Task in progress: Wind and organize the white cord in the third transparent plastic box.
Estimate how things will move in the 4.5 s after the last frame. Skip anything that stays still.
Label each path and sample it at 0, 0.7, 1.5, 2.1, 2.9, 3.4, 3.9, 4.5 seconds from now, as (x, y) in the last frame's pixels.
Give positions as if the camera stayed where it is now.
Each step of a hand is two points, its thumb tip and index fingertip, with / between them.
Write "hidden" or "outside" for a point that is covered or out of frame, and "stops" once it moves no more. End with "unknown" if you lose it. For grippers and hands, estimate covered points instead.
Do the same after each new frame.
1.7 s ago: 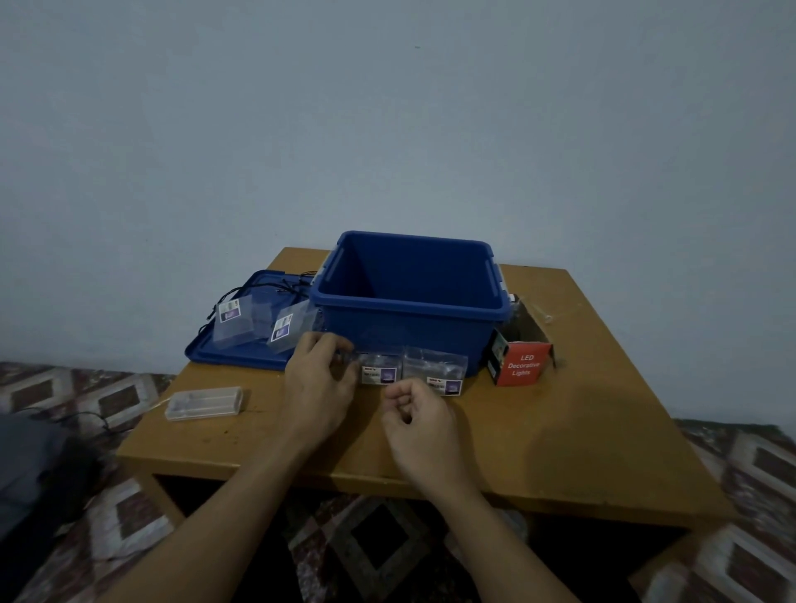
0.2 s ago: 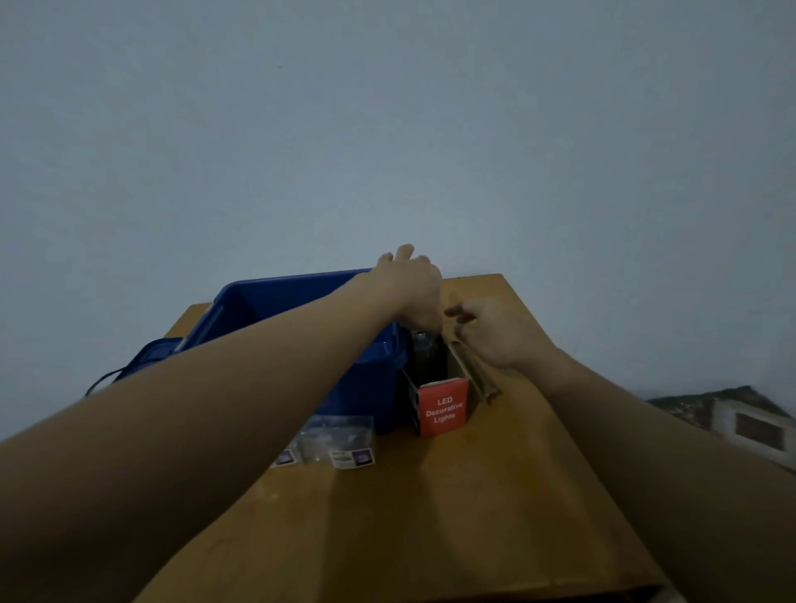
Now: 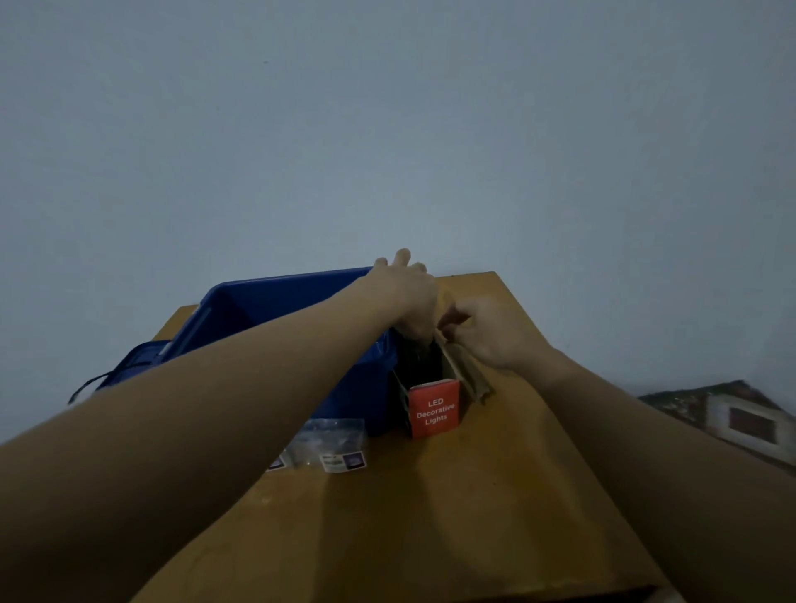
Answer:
clear plastic battery box with white light cord: hidden (439, 342) (397, 407) (135, 429) (139, 451) (129, 583) (92, 447) (129, 427)
left hand: (427, 341)/(410, 316) (452, 353)/(429, 326) (433, 399)/(418, 371) (133, 457)/(182, 381) (55, 507)/outside (48, 439)/(65, 551) (92, 496)/(201, 551) (141, 511)/(180, 572)
right hand: (448, 324)/(439, 326) (470, 298)/(465, 311) (472, 372)/(455, 406) (224, 393)/(254, 453) (227, 400)/(210, 427) (197, 514)/(167, 548) (181, 419)/(193, 485) (215, 421)/(201, 468)

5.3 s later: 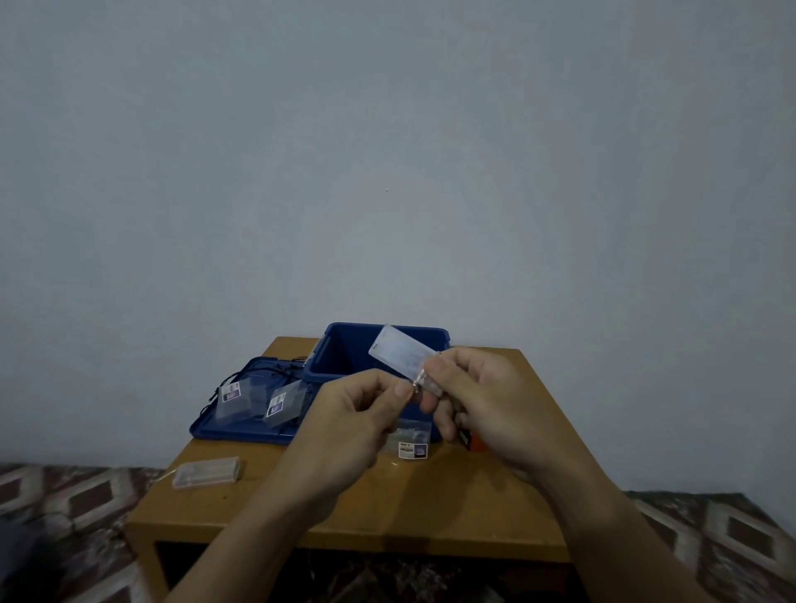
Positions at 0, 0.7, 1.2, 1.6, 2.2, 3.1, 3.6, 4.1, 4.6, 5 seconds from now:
clear plastic battery box with white light cord: (407, 357) (411, 358) (390, 448) (400, 399) (397, 357) (406, 360) (415, 372) (391, 447) (399, 375) (405, 362)
left hand: (404, 381)/(419, 408) (391, 394)/(400, 420) (393, 373)/(374, 407) (397, 363)/(402, 400) (394, 367)/(416, 409) (396, 385)/(415, 404) (400, 394)/(399, 436) (401, 346)/(378, 389) (394, 384)/(400, 416) (379, 382)/(396, 377)
right hand: (429, 355)/(420, 385) (437, 355)/(427, 371) (404, 426)/(402, 433) (407, 384)/(406, 389) (421, 359)/(409, 345) (432, 355)/(427, 359) (437, 368)/(423, 371) (407, 444)/(407, 429) (416, 376)/(419, 370) (423, 368)/(412, 342)

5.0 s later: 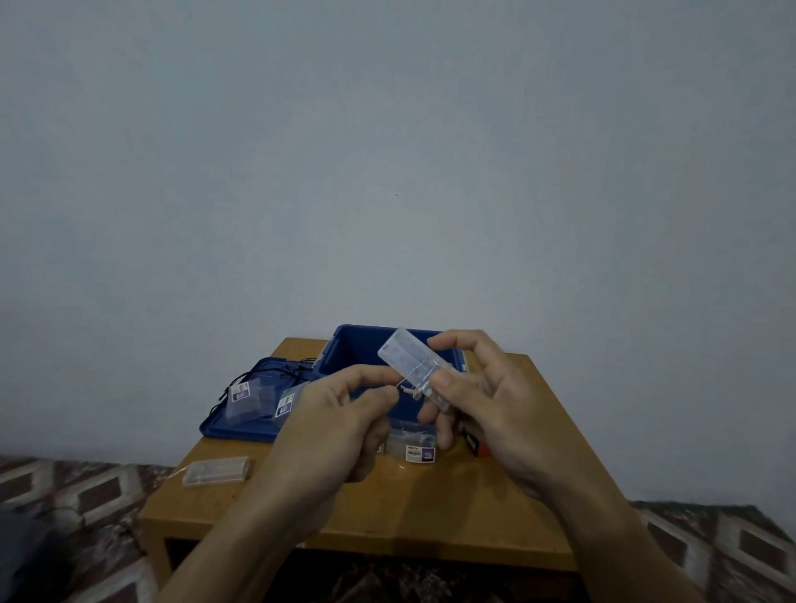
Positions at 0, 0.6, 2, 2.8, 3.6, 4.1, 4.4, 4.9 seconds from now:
clear plastic battery box with white light cord: (417, 366) (421, 367) (414, 475) (414, 365) (419, 364) (428, 361) (434, 360) (416, 433)
left hand: (391, 384)/(408, 380) (405, 400)/(413, 398) (406, 371)/(380, 395) (394, 375)/(413, 384) (405, 390)/(433, 400) (401, 397)/(408, 434) (395, 399)/(413, 433) (405, 389)/(384, 428)
right hand: (435, 371)/(424, 346) (447, 374)/(434, 360) (429, 456)/(418, 447) (435, 372)/(420, 348) (440, 369)/(429, 352) (452, 366)/(431, 362) (458, 367)/(437, 363) (437, 422)/(422, 418)

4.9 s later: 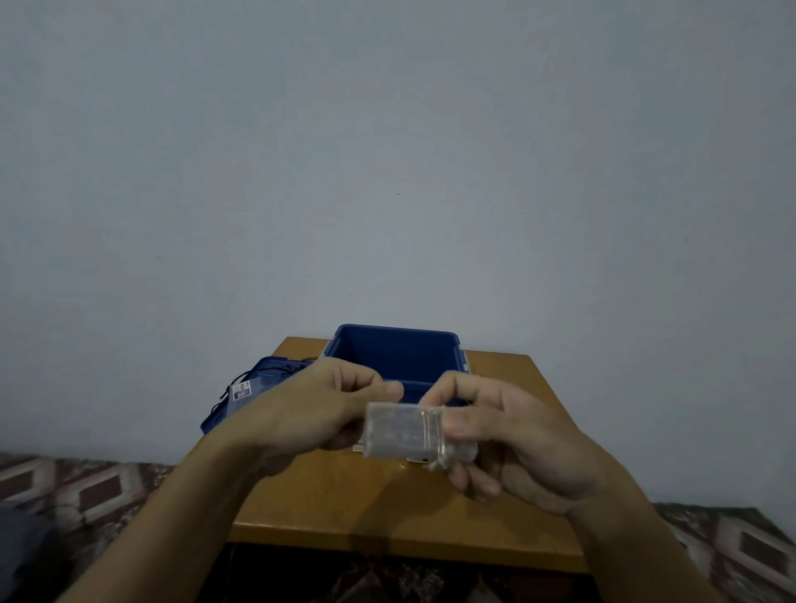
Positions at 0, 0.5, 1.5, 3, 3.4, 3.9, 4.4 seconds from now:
clear plastic battery box with white light cord: (418, 433) (418, 391) (418, 369) (409, 459) (416, 387) (413, 366) (414, 375)
left hand: (407, 388)/(386, 427) (405, 360)/(410, 388) (396, 377)/(419, 394) (412, 370)/(386, 417) (405, 367)/(415, 394) (391, 371)/(404, 378) (398, 386)/(402, 398)
right hand: (439, 422)/(424, 417) (424, 389)/(421, 383) (437, 375)/(424, 357) (421, 442)/(412, 436) (424, 387)/(416, 377) (429, 374)/(411, 340) (433, 378)/(423, 362)

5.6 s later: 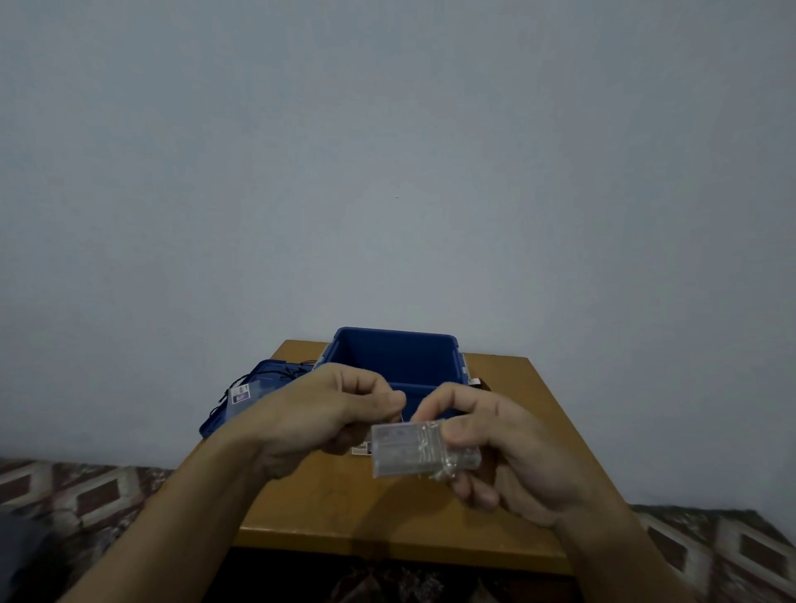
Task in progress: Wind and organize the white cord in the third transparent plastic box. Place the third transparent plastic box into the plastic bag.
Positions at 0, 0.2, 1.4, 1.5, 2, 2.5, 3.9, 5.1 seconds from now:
clear plastic battery box with white light cord: (422, 449) (408, 446) (407, 378) (409, 380) (423, 428) (455, 444) (283, 428) (356, 467)
small clear plastic bag with purple label: (291, 403) (291, 403) (291, 403) (291, 403) (291, 403) (291, 403) (291, 403) (324, 460)
left hand: (410, 398)/(392, 425) (411, 378)/(397, 412) (401, 379)/(405, 406) (399, 377)/(407, 404) (412, 409)/(410, 441) (448, 427)/(446, 455) (274, 377)/(295, 373) (306, 458)/(298, 426)
right hand: (438, 431)/(418, 426) (415, 431)/(411, 425) (431, 383)/(413, 354) (429, 384)/(414, 360) (420, 412)/(418, 412) (447, 424)/(444, 434) (283, 416)/(280, 422) (350, 451)/(353, 462)

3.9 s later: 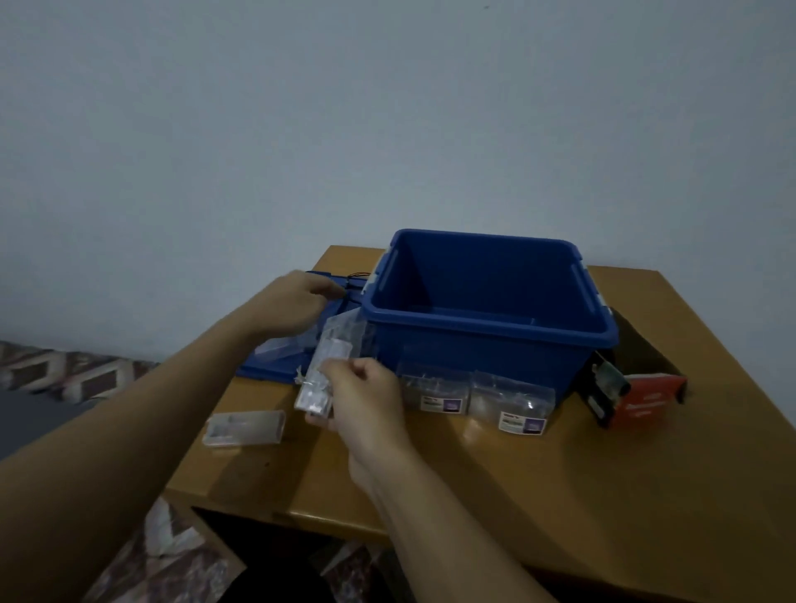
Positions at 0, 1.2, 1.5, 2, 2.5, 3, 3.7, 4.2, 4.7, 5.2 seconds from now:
clear plastic battery box with white light cord: (323, 378) (436, 466) (527, 500) (506, 426) (473, 446) (472, 471) (476, 472) (458, 462) stops
small clear plastic bag with purple label: (345, 333) (384, 435) (463, 470) (481, 473) (477, 476) (476, 475) (473, 464) (457, 458) stops
left hand: (311, 300)/(340, 294) (356, 434)/(343, 386) (439, 480)/(446, 422) (461, 485)/(465, 431) (454, 483)/(459, 434) (459, 490)/(464, 431) (443, 464)/(447, 462) (425, 438)/(426, 409) (422, 434)/(433, 426) (415, 436)/(430, 438)
right hand: (323, 362)/(320, 368) (426, 439)/(431, 455) (511, 484)/(521, 498) (510, 418)/(504, 417) (479, 443)/(469, 420) (476, 469)/(462, 434) (512, 437)/(515, 446) (496, 432)/(473, 423) (498, 433)/(479, 424) (488, 447)/(474, 444)

